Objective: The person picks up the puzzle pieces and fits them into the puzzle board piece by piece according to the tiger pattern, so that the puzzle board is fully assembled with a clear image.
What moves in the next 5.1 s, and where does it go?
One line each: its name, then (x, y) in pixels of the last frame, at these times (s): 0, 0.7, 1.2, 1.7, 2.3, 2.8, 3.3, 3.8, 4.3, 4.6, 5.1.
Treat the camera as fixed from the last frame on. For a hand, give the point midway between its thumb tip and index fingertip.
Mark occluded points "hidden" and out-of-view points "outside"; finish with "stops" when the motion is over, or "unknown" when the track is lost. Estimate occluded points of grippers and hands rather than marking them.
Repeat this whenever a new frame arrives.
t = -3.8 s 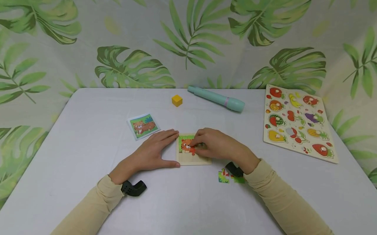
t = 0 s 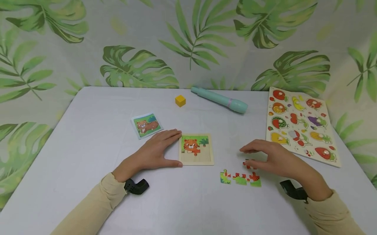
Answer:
orange tiger-back puzzle piece: (249, 165) (249, 165) (249, 165) (249, 164) (248, 163) (247, 161) (244, 159) (238, 157) (233, 153) (228, 152) (222, 149)
right hand: (245, 159) (249, 161) (250, 164) (250, 164) (250, 164) (249, 162) (246, 160) (240, 158) (235, 154) (232, 152) (226, 150)

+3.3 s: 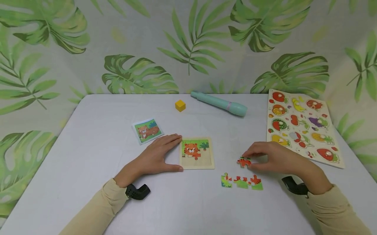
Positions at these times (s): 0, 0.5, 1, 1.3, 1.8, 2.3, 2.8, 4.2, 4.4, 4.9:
orange tiger-back puzzle piece: (244, 162) (238, 160) (233, 157) (228, 155) (222, 153) (218, 151) (213, 151) (205, 152) stops
right hand: (246, 163) (241, 161) (236, 158) (232, 156) (226, 153) (221, 152) (217, 152) (207, 154) stops

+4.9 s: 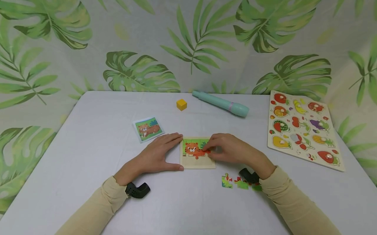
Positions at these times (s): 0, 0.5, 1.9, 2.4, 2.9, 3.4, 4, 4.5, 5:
right hand: (208, 154) (207, 154) (220, 158) (222, 163) (224, 170) (223, 176) (225, 180) stops

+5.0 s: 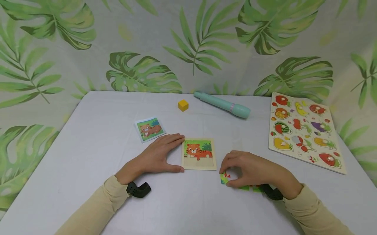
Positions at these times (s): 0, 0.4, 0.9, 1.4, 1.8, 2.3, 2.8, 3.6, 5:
green corner puzzle piece with tiger chest: (225, 178) (225, 178) (223, 176) (222, 172) (219, 168) (214, 164) (209, 162) (200, 161) (190, 161)
right hand: (226, 179) (225, 179) (225, 177) (223, 174) (220, 170) (215, 165) (210, 162) (201, 162) (193, 162)

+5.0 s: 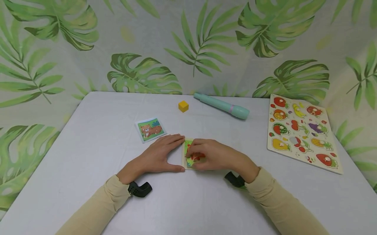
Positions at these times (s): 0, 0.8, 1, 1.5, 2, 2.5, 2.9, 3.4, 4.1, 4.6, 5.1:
right hand: (194, 162) (191, 162) (191, 162) (190, 161) (191, 161) (195, 160) (198, 160) (205, 162) (218, 166) (226, 168) (232, 172)

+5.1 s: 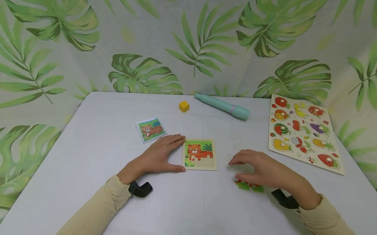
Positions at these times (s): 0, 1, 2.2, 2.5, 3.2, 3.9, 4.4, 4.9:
green edge puzzle piece with orange paws: (243, 185) (243, 185) (241, 180) (240, 180) (239, 179) (235, 176) (231, 171) (227, 167)
right hand: (233, 172) (243, 181) (243, 180) (242, 180) (241, 178) (238, 176) (234, 171) (231, 167)

